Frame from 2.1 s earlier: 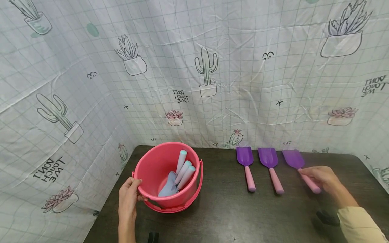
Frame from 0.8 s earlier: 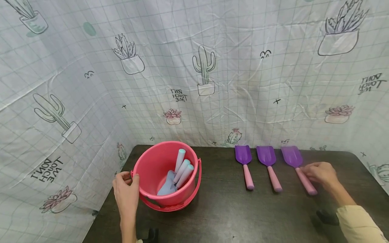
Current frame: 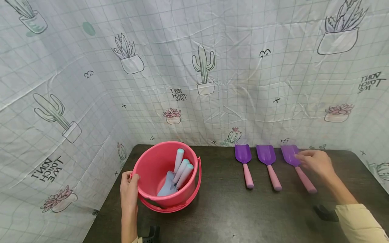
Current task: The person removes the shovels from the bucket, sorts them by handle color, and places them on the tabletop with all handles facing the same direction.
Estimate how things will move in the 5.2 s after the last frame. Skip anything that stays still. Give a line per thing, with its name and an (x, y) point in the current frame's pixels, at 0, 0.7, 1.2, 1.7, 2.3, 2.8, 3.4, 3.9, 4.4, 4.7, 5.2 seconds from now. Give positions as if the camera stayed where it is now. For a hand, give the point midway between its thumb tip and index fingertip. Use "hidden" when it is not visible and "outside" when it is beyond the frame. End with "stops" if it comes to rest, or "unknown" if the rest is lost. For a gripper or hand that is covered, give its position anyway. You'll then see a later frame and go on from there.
right hand: (303, 155) (285, 146) (273, 142) (259, 142) (243, 142) (228, 143) (217, 148) (209, 149) (199, 149) (194, 152) (190, 156)

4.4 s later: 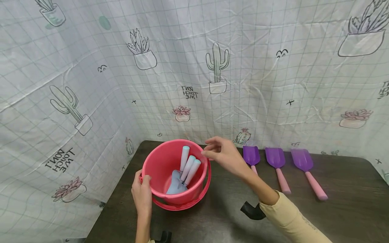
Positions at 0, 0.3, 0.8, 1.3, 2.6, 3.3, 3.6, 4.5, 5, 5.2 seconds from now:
light blue toy shovel: (182, 167) (182, 167) (182, 167) (182, 167) (182, 167) (179, 167) (179, 167) (175, 172) (174, 168) (174, 166)
right hand: (210, 148) (204, 151) (199, 155) (194, 155) (191, 151) (187, 153) (185, 152) (182, 156) (180, 155) (180, 153)

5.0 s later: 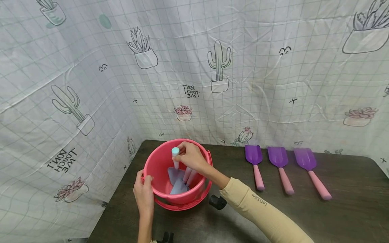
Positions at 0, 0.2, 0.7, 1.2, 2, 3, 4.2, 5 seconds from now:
light blue toy shovel: (176, 167) (176, 166) (177, 164) (175, 162) (179, 160) (187, 147) (204, 139) (216, 137)
right hand: (181, 154) (182, 153) (187, 152) (192, 148) (202, 148) (215, 147) (217, 147) (227, 143)

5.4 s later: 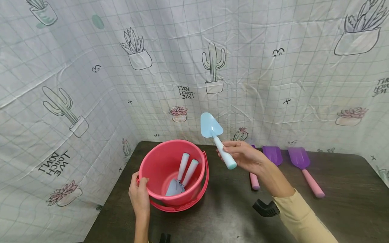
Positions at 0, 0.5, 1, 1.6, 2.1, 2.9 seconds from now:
light blue toy shovel: (217, 140) (223, 143) (228, 145) (237, 152) (243, 159) (253, 171)
right hand: (225, 147) (231, 149) (237, 152) (246, 160) (252, 166) (261, 179)

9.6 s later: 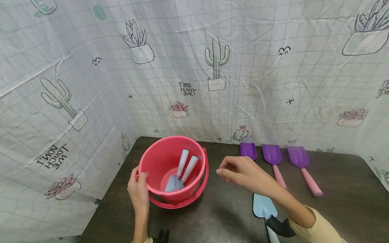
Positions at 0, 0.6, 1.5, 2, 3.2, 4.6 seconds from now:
right hand: (226, 174) (213, 166) (190, 158) (187, 157) (190, 153) (187, 161)

